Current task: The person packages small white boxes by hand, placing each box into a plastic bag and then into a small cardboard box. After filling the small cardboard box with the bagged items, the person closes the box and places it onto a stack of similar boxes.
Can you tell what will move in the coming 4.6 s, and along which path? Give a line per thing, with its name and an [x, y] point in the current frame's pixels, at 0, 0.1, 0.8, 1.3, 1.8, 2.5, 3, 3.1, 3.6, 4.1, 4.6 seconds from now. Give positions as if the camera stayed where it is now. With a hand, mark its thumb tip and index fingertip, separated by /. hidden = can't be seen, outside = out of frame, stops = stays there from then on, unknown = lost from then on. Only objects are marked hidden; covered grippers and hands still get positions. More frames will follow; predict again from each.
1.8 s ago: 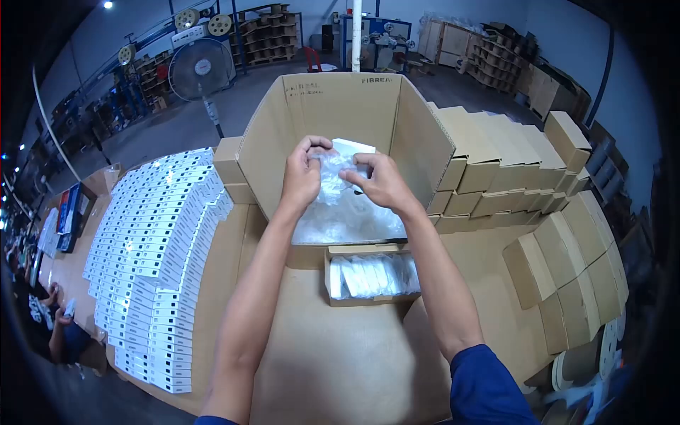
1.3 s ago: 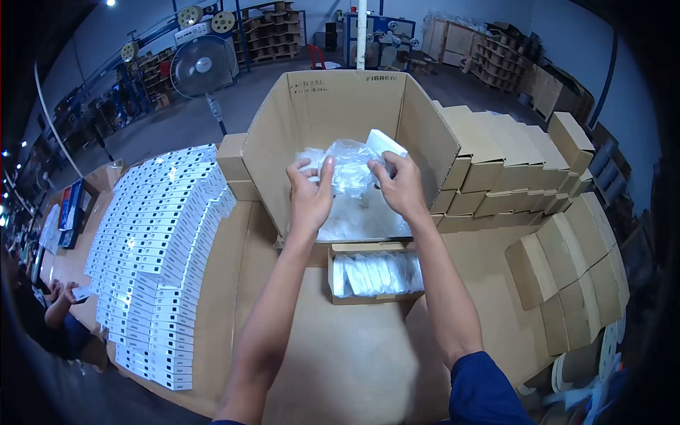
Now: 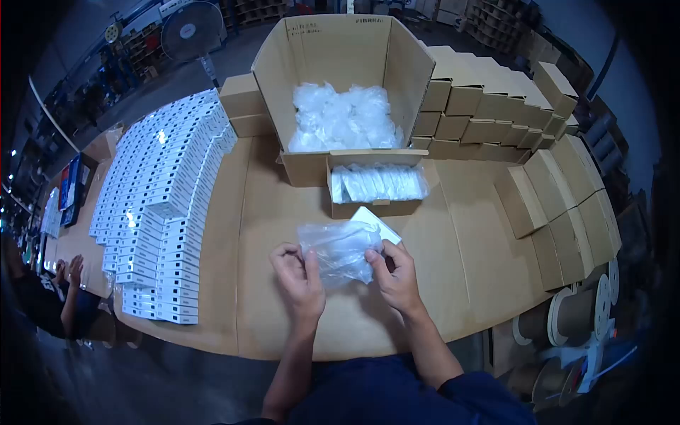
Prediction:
small white box: [374, 231] [382, 242] [385, 251] [397, 253] [383, 253] [404, 240] [390, 238] [384, 244] [368, 244] [352, 252] [338, 254]
clear plastic bag: [339, 253] [344, 263] [363, 276] [358, 257] [348, 260] [344, 270] [351, 269] [350, 270] [354, 280] [348, 283] [340, 282]
left hand: [308, 253]/[301, 245] [313, 266]/[294, 255] [355, 263]/[352, 258] [326, 252]/[313, 236] [357, 280]/[344, 257] [344, 285]/[333, 266] [351, 288]/[337, 268] [350, 287]/[337, 267] [350, 289]/[341, 271] [327, 275]/[335, 264] [313, 272]/[324, 259]
right hand: [365, 254]/[368, 258] [371, 266]/[375, 269] [375, 274]/[380, 272] [383, 271]/[386, 271] [377, 275]/[376, 274] [411, 257]/[419, 244] [400, 259]/[392, 252] [388, 267]/[386, 256] [373, 255]/[370, 246] [373, 242]/[353, 241] [364, 268]/[364, 256]

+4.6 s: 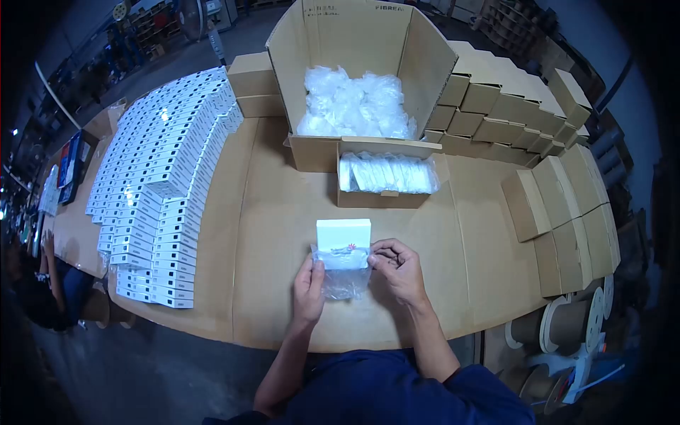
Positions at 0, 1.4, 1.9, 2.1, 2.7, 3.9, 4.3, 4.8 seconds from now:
small white box: [343, 244] [345, 270] [345, 267] [355, 271] [369, 264] [355, 269] [357, 265] [351, 250]
clear plastic bag: [343, 273] [347, 281] [346, 266] [356, 264] [369, 262] [355, 265] [356, 265] [351, 252]
left hand: [317, 261]/[328, 249] [315, 259]/[321, 262] [313, 250]/[320, 256] [321, 252]/[332, 255] [344, 256]/[352, 255] [328, 252]/[336, 258] [337, 262]/[337, 240] [337, 254]/[339, 234]
right hand: [369, 261]/[370, 248] [373, 266]/[371, 262] [375, 260]/[376, 257] [385, 251]/[387, 249] [393, 243]/[394, 239] [376, 269]/[357, 260] [364, 273]/[362, 253] [362, 261]/[361, 248]

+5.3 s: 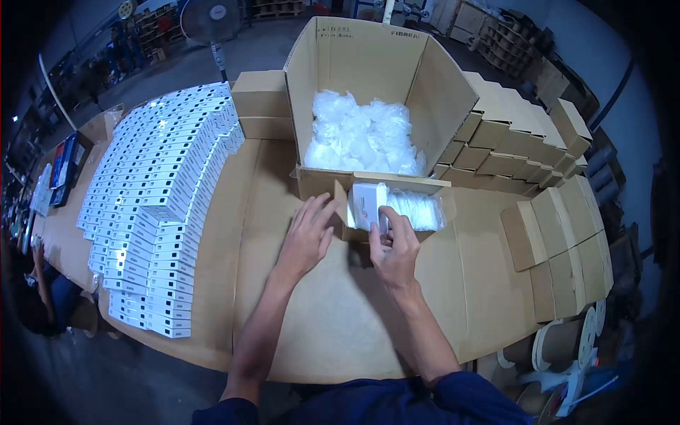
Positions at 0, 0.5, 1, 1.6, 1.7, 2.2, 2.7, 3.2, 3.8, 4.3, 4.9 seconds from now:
small brown cardboard box: [393, 208] [393, 208] [393, 208] [391, 212] [389, 215] [382, 269] [380, 269] [383, 271] [381, 272] [382, 269] [383, 274]
left hand: [330, 230]/[337, 202] [322, 235]/[322, 211] [323, 238]/[321, 213] [335, 210]/[321, 197] [329, 216]/[316, 200] [338, 229]/[338, 228] [322, 258]/[324, 231] [378, 305]/[348, 232] [377, 291]/[350, 227] [375, 284]/[321, 233] [354, 292]/[341, 267]
right hand: [377, 226]/[383, 209] [360, 215]/[367, 205] [339, 241]/[360, 205] [443, 206]/[440, 214] [444, 211]/[439, 221] [444, 265]/[434, 274] [408, 297]/[428, 251] [397, 296]/[421, 255] [394, 297]/[417, 256] [382, 287]/[423, 256] [408, 301]/[423, 292]

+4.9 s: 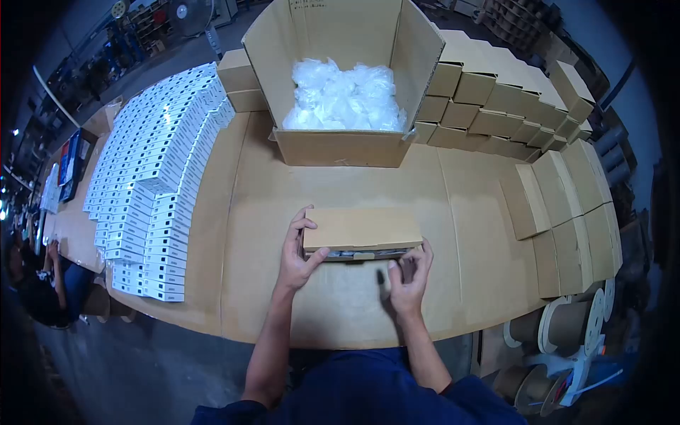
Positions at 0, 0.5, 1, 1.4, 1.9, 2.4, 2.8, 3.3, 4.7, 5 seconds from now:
small brown cardboard box: [362, 233] [361, 233] [362, 232] [360, 229] [360, 228] [360, 229] [359, 228] [358, 225] [525, 281] [541, 279]
left hand: [329, 249]/[314, 223] [328, 257]/[326, 241] [349, 266]/[356, 248] [344, 257]/[354, 244] [351, 258]/[347, 253] [352, 256]/[347, 256] [352, 254]/[338, 242] [353, 252]/[337, 238] [509, 264]/[522, 248] [531, 256]/[548, 253]
right hand: [390, 262]/[405, 253] [370, 268]/[372, 261] [401, 270]/[408, 242] [395, 269]/[396, 243] [371, 257]/[373, 254] [372, 254]/[377, 258] [371, 259]/[389, 246] [367, 249]/[396, 241] [522, 314]/[542, 312] [531, 313]/[546, 315]

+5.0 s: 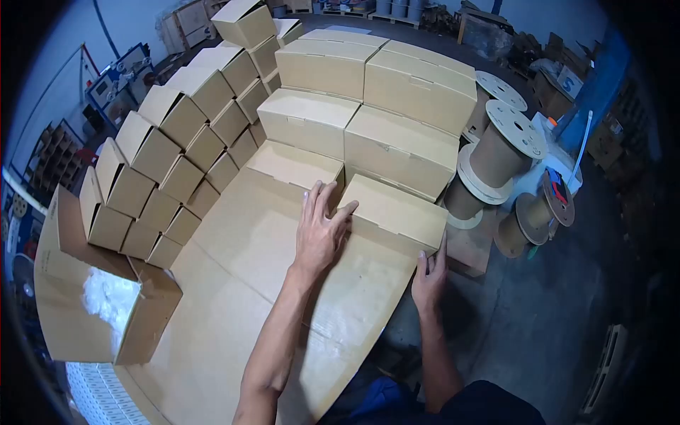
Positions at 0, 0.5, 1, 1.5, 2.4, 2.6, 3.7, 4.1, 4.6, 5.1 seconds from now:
small brown cardboard box: [393, 215] [383, 204] [374, 208] stops
small brown cardboard box: [244, 21] [244, 21] [244, 21] [242, 18] [202, 208] [241, 356] [202, 375] [166, 337] [161, 334] [158, 336]
left hand: [344, 224]/[355, 202] [332, 211]/[333, 188] [204, 27]/[222, 30] [200, 12]/[217, 24] [118, 261]/[143, 228] [182, 386]/[183, 354] [188, 395]/[161, 389] [152, 357]/[135, 361] [132, 356]/[137, 356] [132, 356]/[132, 358]
right hand: [422, 254]/[444, 232] [410, 250]/[426, 231] [278, 84]/[282, 77] [236, 33]/outside [225, 228]/[252, 91] [269, 375]/[235, 300] [212, 382]/[195, 348] [176, 338]/[166, 306] [170, 302]/[156, 284] [174, 301]/[166, 288]

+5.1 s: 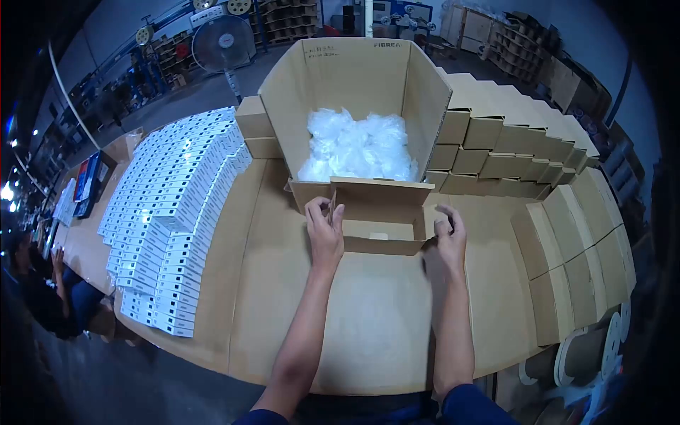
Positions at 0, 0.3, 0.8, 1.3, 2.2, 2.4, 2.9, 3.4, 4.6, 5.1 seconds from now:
small white box: hidden hidden [161, 229] [161, 229] [227, 223] [309, 167] [394, 124] [393, 144] [408, 329] [426, 328]
clear plastic bag: hidden hidden hidden hidden hidden hidden [341, 148] [352, 160] [382, 344] [386, 322]
left hand: [340, 204]/[327, 202] [346, 210]/[326, 199] [289, 254]/[268, 230] [168, 235]/[155, 216] [232, 256]/[231, 242] [281, 202]/[285, 179] [335, 148]/[333, 145] [324, 150]/[332, 155] [376, 319]/[371, 322] [337, 306]/[323, 281]
right hand: [438, 222]/[439, 207] [438, 226]/[438, 210] [375, 227]/[373, 201] [197, 225]/[173, 195] [242, 225]/[233, 212] [330, 187]/[318, 186] [396, 141]/[387, 135] [366, 174]/[377, 150] [391, 349]/[393, 345] [403, 338]/[403, 343]

